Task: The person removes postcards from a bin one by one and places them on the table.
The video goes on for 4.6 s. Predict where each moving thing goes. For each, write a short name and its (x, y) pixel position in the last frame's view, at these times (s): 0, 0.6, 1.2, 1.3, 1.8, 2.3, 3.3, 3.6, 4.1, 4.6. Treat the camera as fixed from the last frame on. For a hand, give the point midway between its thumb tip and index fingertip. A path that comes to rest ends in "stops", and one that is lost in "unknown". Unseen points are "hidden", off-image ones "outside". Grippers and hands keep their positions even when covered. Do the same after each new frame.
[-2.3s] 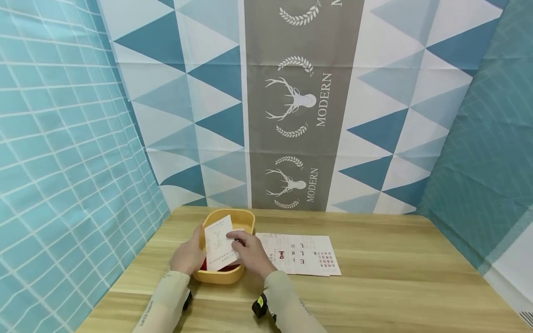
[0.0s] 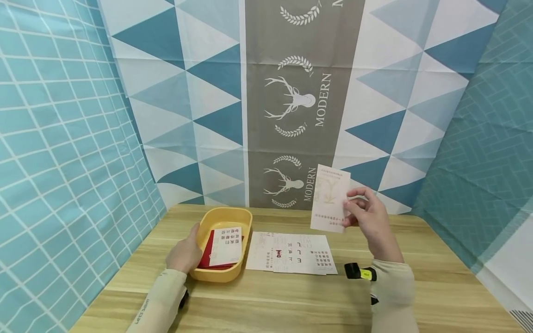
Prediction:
white postcard with pale gold characters: (331, 199) (336, 227) (325, 250) (325, 251) (323, 252) stops
right hand: (342, 200) (343, 224) (331, 244) (331, 245) (330, 247) (331, 250) stops

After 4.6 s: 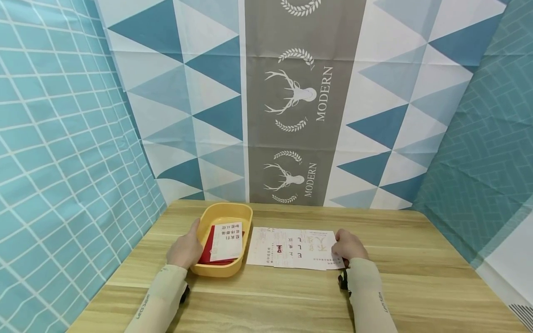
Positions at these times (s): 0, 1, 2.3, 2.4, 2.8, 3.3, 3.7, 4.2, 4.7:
right hand: (333, 248) (334, 249) (304, 230) (284, 232) (212, 264) (210, 251) (211, 253) (209, 260) (206, 256)

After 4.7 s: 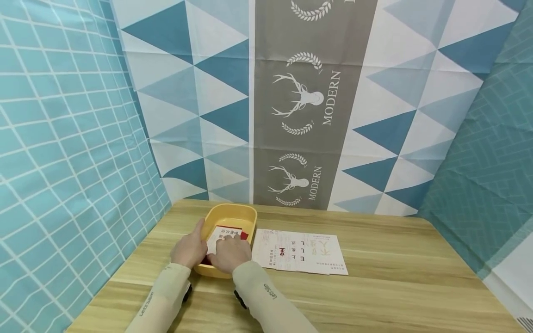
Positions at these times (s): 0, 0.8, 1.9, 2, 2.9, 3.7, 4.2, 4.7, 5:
white postcard with bold red text: (222, 240) (222, 238) (217, 237) (218, 238) (224, 234) (239, 229) (256, 219) (272, 214) (287, 213)
right hand: (209, 256) (209, 251) (216, 242) (216, 241) (227, 235) (247, 228) (266, 220) (283, 215) (299, 213)

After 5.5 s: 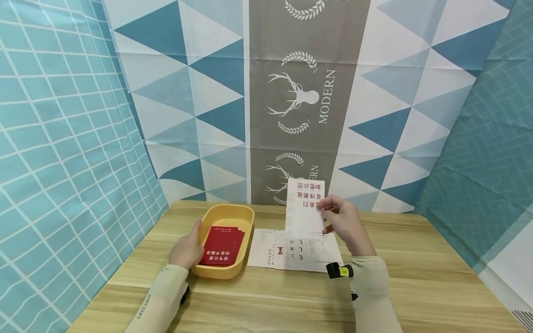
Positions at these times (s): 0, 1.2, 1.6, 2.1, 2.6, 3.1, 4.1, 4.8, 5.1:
white postcard with bold red text: (305, 207) (335, 231) (332, 242) (333, 248) stops
right hand: (317, 211) (344, 227) (340, 236) (338, 242) (338, 246) stops

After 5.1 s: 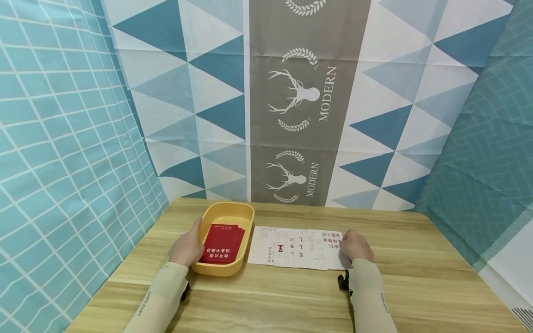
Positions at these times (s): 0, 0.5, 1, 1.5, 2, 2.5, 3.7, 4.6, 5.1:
red postcard with white text: (222, 243) (222, 243) (222, 243) (222, 243) (222, 243) (219, 242) (217, 244) (220, 238) (220, 232)
right hand: (341, 247) (342, 247) (340, 245) (316, 224) (217, 256) (213, 262) (215, 256) (208, 246) (214, 243)

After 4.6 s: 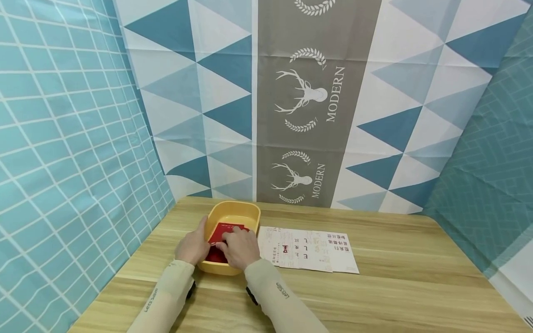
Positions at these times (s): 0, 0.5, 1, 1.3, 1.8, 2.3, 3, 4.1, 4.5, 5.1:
red postcard with white text: (225, 237) (226, 232) (225, 229) (222, 232) (227, 229) (234, 224) (250, 222) (319, 219) (333, 222) (346, 236)
right hand: (213, 245) (219, 242) (232, 234) (228, 236) (230, 235) (239, 229) (257, 220) (325, 212) (337, 212) (348, 225)

